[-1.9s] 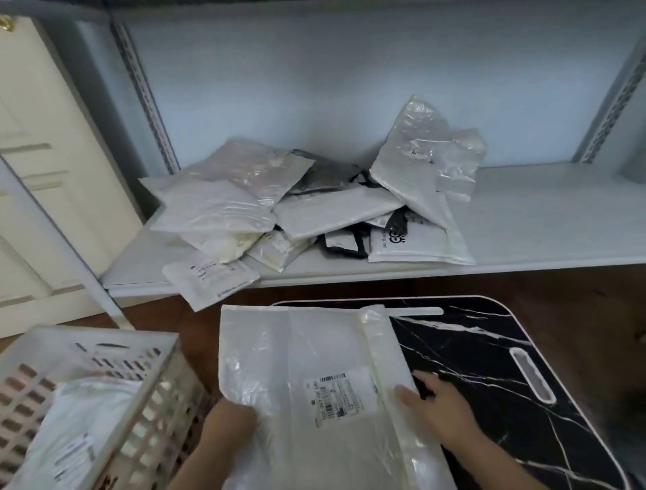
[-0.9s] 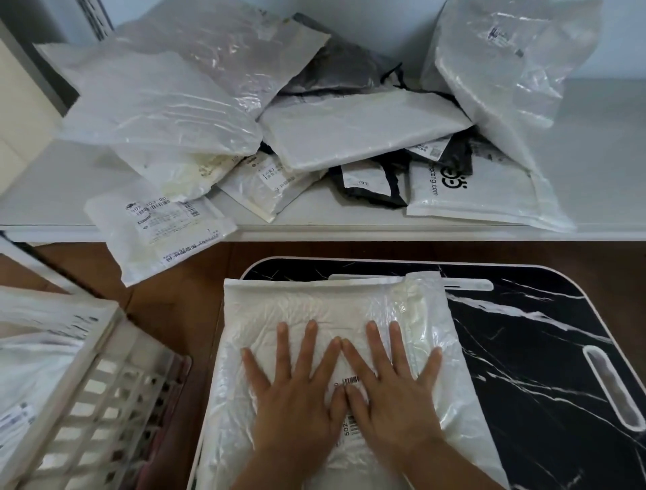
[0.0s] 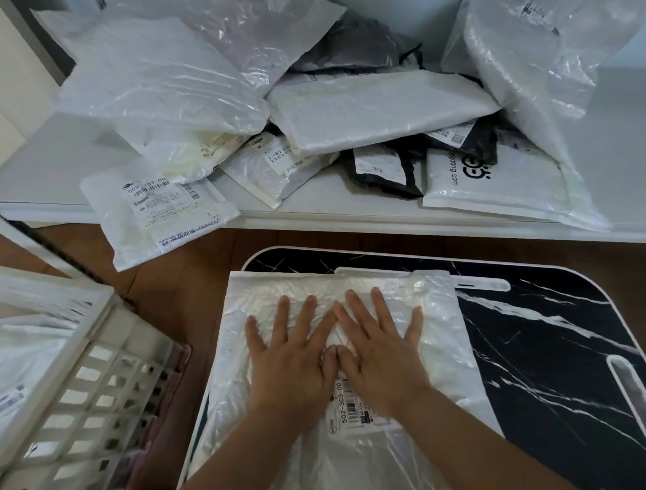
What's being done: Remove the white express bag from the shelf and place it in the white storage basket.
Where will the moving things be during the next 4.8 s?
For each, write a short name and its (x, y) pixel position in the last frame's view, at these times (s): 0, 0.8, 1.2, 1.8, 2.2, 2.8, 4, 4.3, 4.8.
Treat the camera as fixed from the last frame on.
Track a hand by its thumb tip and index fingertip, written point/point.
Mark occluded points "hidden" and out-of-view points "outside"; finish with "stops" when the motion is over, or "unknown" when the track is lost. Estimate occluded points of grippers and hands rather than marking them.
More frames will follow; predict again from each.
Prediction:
large white bubble mailer: (341, 384) (340, 380) (344, 399) (339, 435) (341, 443) (343, 431) (360, 468) outside outside
left hand: (332, 345)/(329, 317) (333, 348)/(319, 309) (335, 374)/(333, 340) outside/(305, 409) outside/(308, 441) (338, 443)/(293, 418) (244, 420)/(187, 387) (164, 473)/(165, 415) outside
right hand: (338, 340)/(337, 300) (345, 335)/(364, 281) (334, 436)/(351, 391) outside/(355, 442) outside/(380, 468) (388, 405)/(408, 373) (470, 439)/(478, 416) outside/(492, 405) outside

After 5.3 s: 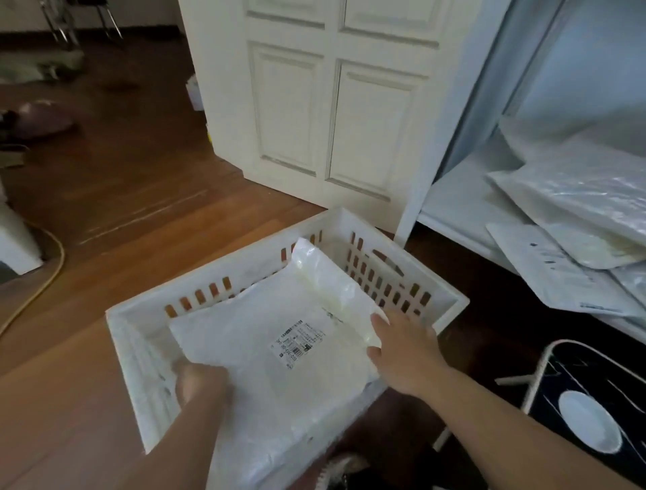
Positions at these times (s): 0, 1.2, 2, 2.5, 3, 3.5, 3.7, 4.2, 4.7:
large white bubble mailer: (283, 354) (305, 339) hidden hidden hidden (355, 348) stops
left hand: (215, 371)/(197, 369) (353, 332)/(343, 297) outside outside outside (603, 474)/(617, 488) (586, 465)/(559, 426) outside outside
right hand: (363, 337)/(365, 309) (378, 327)/(381, 307) outside outside outside outside outside outside outside

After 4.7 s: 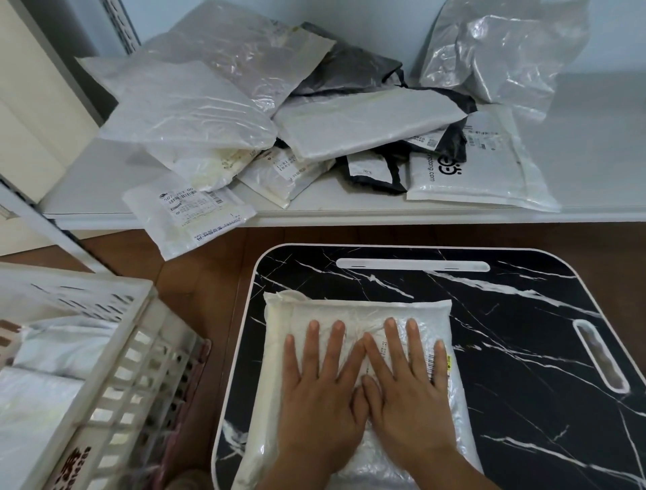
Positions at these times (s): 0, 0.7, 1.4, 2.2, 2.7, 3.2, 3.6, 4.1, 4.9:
small white express bag with yellow sticker: (358, 394) (357, 390) (357, 389) (358, 386) (356, 386) (354, 385) (352, 413) (351, 392) (349, 391)
left hand: (363, 385)/(357, 341) (359, 379)/(356, 339) (358, 384)/(355, 346) (332, 371)/(323, 327) (322, 362)/(317, 333) (322, 362)/(318, 328) (334, 474)/(312, 387) (338, 470)/(318, 358) (295, 413)/(252, 390)
right hand: (371, 374)/(373, 337) (368, 373)/(370, 337) (366, 373)/(368, 338) (359, 371)/(365, 341) (318, 351)/(318, 310) (327, 394)/(331, 346) (332, 477)/(342, 399) (370, 478)/(382, 370) (409, 397)/(439, 382)

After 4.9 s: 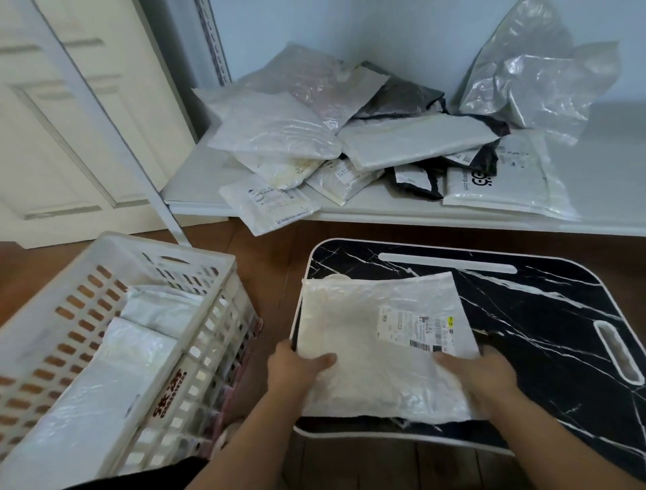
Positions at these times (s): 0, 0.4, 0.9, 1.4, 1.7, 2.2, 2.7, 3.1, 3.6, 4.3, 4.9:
small white express bag with yellow sticker: (384, 346) (321, 312) (73, 295) (125, 333) (136, 336) (170, 327) (139, 321) hidden hidden hidden hidden
translucent pinkish-white express bag: (295, 106) (295, 106) (295, 106) (295, 106) (295, 106) (295, 106) (295, 106) (295, 106) (280, 93) (382, 220) (393, 345)
left hand: (340, 356)/(304, 343) (270, 310)/(265, 286) (19, 320)/(50, 314) (126, 346)/(118, 355) (181, 356)/(151, 322) (193, 348)/(184, 321) (183, 241)/(178, 229) (266, 162)/(268, 162) (295, 107)/(295, 106) (281, 264)/(295, 248) (351, 310)/(330, 280)
right hand: (432, 358)/(459, 353) (384, 327)/(388, 314) (135, 312)/(130, 295) (133, 325)/(166, 297) (156, 334)/(162, 313) (163, 330)/(163, 304) (205, 280)/(220, 273) (364, 163)/(364, 157) (384, 188)/(382, 183) (497, 266)/(490, 264) (483, 327)/(497, 299)

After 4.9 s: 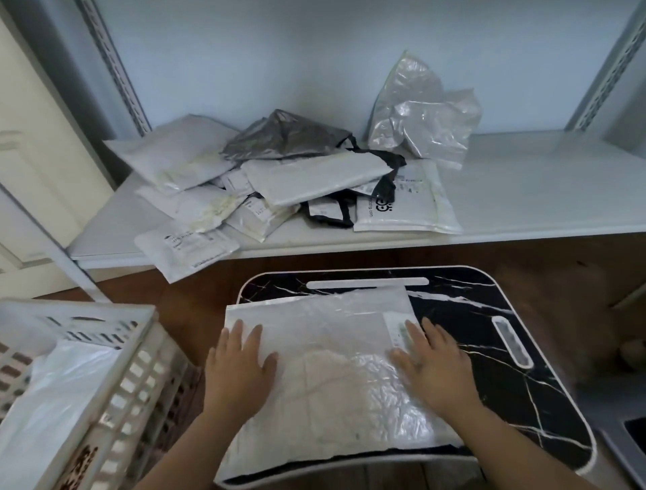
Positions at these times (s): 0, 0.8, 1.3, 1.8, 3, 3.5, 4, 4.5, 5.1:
translucent pinkish-white express bag: (328, 374) (328, 383) (326, 385) (327, 384) (321, 384) (317, 375) (316, 378) (327, 377) (339, 375)
left hand: (276, 345)/(257, 319) (322, 359)/(310, 331) (323, 361)/(311, 333) (323, 361)/(312, 337) (341, 342)/(331, 329) (342, 339)/(334, 315) (367, 395)/(361, 364) (338, 412)/(330, 377) (291, 414)/(285, 384)
right hand: (394, 343)/(408, 314) (329, 356)/(335, 323) (328, 358)/(335, 325) (328, 360)/(334, 328) (345, 334)/(350, 313) (368, 407)/(373, 350) (374, 409)/(382, 360) (377, 411)/(382, 355) (291, 402)/(297, 367)

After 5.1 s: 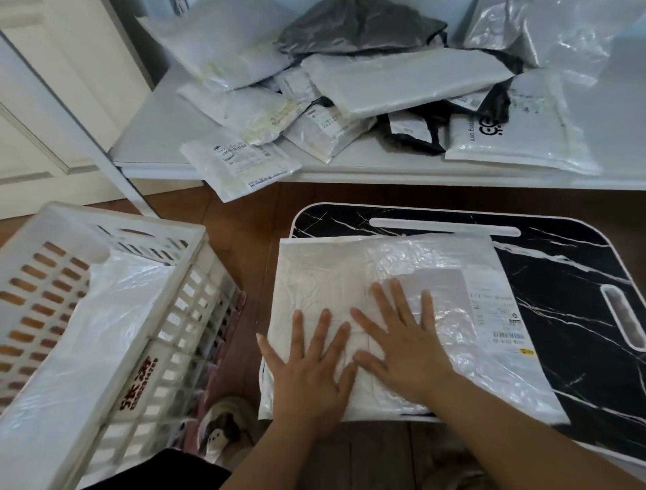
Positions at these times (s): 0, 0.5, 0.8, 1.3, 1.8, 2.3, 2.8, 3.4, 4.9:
translucent pinkish-white express bag: (399, 323) (402, 324) (397, 320) (390, 317) (396, 319) (386, 327) (393, 327) (337, 296) (37, 408)
left hand: (351, 360)/(344, 327) (351, 296)/(351, 266) (339, 275)/(328, 250) (341, 275)/(329, 248) (342, 274)/(330, 247) (393, 333)/(384, 306) (320, 335)/(285, 295) (189, 286)/(186, 279) outside/(15, 480)
right hand: (354, 348)/(358, 311) (352, 352)/(358, 310) (346, 351)/(351, 317) (387, 273)/(396, 239) (441, 283)/(454, 247) (400, 323)/(401, 303) (441, 337)/(459, 292) (448, 268)/(452, 260) (97, 363)/(124, 336)

